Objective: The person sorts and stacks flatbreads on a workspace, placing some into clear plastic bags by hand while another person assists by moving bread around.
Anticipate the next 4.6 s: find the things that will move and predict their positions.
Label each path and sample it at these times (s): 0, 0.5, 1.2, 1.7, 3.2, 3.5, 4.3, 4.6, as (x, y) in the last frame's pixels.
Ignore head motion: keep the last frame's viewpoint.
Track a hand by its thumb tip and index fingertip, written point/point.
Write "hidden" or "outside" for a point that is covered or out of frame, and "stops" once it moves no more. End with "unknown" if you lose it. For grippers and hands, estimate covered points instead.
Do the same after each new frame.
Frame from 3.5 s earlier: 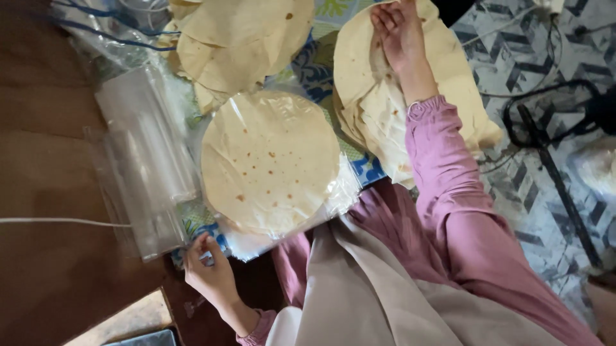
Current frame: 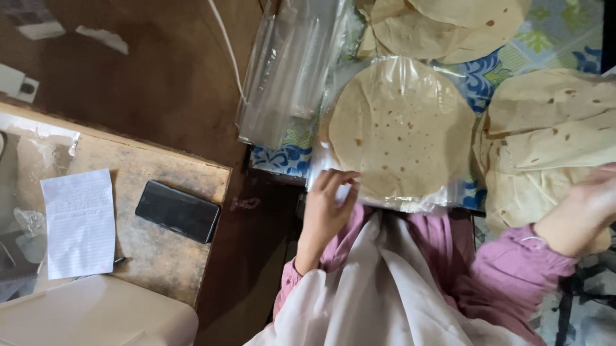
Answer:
round flatbread with small brown spots: (576, 146) (584, 161) outside outside (457, 75) (392, 122) (393, 128) (390, 128)
left hand: (353, 188)/(356, 173) (485, 204)/(489, 167) outside outside unknown
right hand: outside outside (520, 138)/(552, 123) (498, 129)/(541, 111) (551, 92)/(529, 62) (439, 161)/(421, 138) (399, 173)/(407, 136) (388, 177)/(395, 138)

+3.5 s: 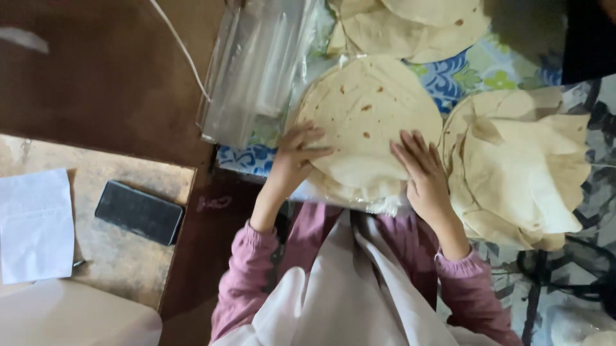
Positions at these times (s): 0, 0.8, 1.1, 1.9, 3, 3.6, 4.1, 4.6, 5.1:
clear plastic sheet: hidden hidden hidden (393, 106) (374, 129) (388, 140) (395, 141) (375, 228) (368, 123)
bunch of clear plastic sheets: hidden hidden hidden (339, 116) (341, 157) (319, 113) (264, 58) (264, 49) (264, 49)
left hand: (310, 161)/(330, 148) (362, 139)/(354, 103) (265, 97)/(241, 81) (324, 167)/(325, 147) (356, 167)/(356, 152) (333, 144)/(321, 119) (279, 63)/(235, 31) (350, 205)/(373, 165) (323, 104)/(319, 108)
right hand: (414, 163)/(395, 139) (373, 176)/(381, 137) (362, 178)/(369, 138) (369, 159)/(370, 145) (374, 157)/(370, 159) (446, 134)/(436, 150) (461, 137)/(458, 124) (397, 215)/(375, 221) (447, 114)/(444, 91)

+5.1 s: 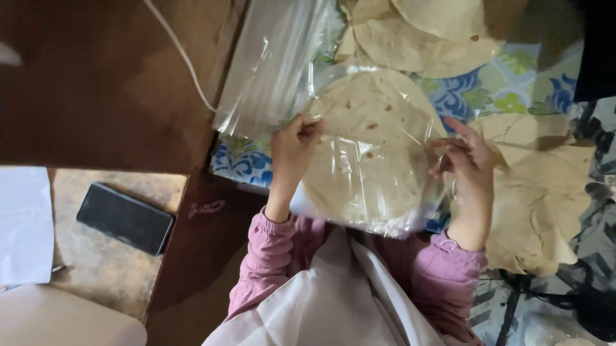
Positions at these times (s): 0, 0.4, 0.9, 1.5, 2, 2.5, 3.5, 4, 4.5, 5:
clear plastic sheet: (371, 149) (362, 131) (362, 135) (364, 137) (373, 139) (392, 155) (389, 159) stops
creased pale round flatbread: hidden hidden hidden hidden hidden (544, 206) (544, 206) (531, 208) (604, 283) (437, 193)
left hand: (326, 124)/(321, 128) (322, 129)/(304, 128) (327, 132)/(303, 124) (303, 129)/(290, 131) (293, 125)/(288, 129) (366, 147)/(342, 108) (249, 142)/(268, 127) (246, 138)/(267, 127) (368, 233)/(358, 171) (327, 158)/(327, 143)
right hand: (450, 146)/(448, 121) (428, 145)/(439, 126) (437, 152)/(448, 131) (419, 155)/(448, 126) (438, 162)/(438, 138) (390, 150)/(418, 117) (506, 178)/(534, 161) (550, 167)/(549, 143) outside/(612, 302) (513, 152)/(519, 141)

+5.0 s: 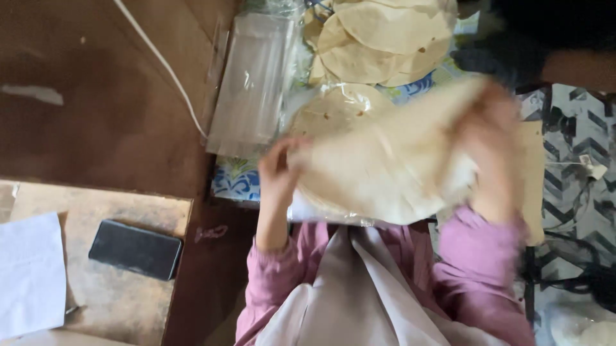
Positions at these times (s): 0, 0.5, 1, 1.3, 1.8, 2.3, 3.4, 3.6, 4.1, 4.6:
creased pale round flatbread: (395, 159) (348, 142) stops
clear plastic sheet: hidden hidden hidden hidden hidden (262, 84) (269, 114) (275, 121) (293, 242) (359, 180)
left hand: (308, 160)/(306, 148) (296, 139)/(288, 134) (299, 153)/(289, 132) (248, 126)/(234, 112) (246, 115)/(220, 99) (237, 105)/(223, 95) (276, 96)/(260, 86) (309, 120)/(298, 107) (291, 124)/(274, 94) (250, 69)/(223, 28)
right hand: (459, 121)/(462, 111) (395, 119)/(399, 108) (347, 159)/(356, 126) (348, 156)/(358, 123) (348, 157)/(358, 123) (350, 156)/(359, 124) (345, 143)/(353, 116) (315, 116)/(314, 103) (325, 253)/(315, 245) (385, 120)/(384, 111)

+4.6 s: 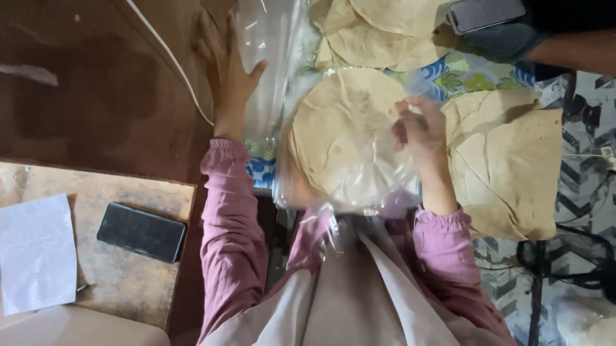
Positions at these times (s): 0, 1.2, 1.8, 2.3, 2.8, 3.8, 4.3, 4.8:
clear plastic sheet: (371, 178) (366, 156) (357, 136) (356, 137) (354, 131) (375, 138) stops
left hand: (259, 58)/(231, 14) (344, 159)/(334, 112) (300, 108)/(299, 108) (299, 119)/(293, 119) (293, 136)/(287, 138) (282, 34)/(273, 19) (353, 126)/(356, 97) (359, 147)/(362, 119)
right hand: (401, 116)/(401, 107) (402, 118)/(407, 104) (415, 125)/(411, 107) (409, 125)/(410, 108) (412, 128)/(412, 108) (529, 160)/(540, 151) (572, 168)/(574, 165) (540, 154)/(563, 153)

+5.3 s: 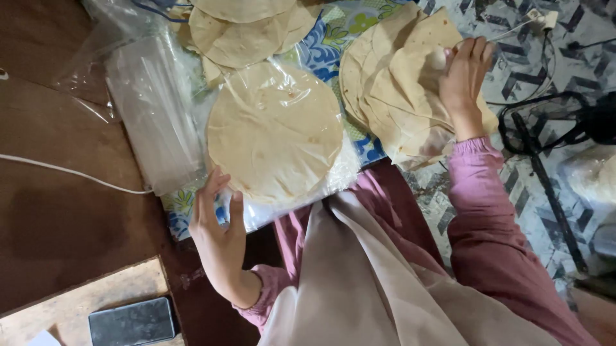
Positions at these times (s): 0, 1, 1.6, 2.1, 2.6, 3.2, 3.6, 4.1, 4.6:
round flatbread with a large brown spot: (428, 86) (403, 163) (380, 143) (341, 254) (342, 270) (323, 261) (221, 69) (249, 133) (249, 140)
floppy pale flatbread: hidden hidden hidden (468, 181) (416, 84) (382, 100) stops
left hand: (238, 190)/(219, 167) (392, 189)/(407, 177) (369, 125)/(373, 107) (339, 272)/(342, 257) (328, 303)/(324, 286) (280, 280)/(282, 271) (108, 102)/(108, 96) (238, 197)/(240, 183) (230, 201)/(233, 191)
right hand: (446, 57)/(454, 57) (442, 191)/(438, 175) (434, 152)/(433, 145) (508, 172)/(514, 168) (382, 80)/(402, 45) (338, 257)/(322, 237) (338, 40)/(280, 34) (313, 163)/(278, 157) (316, 163)/(283, 166)

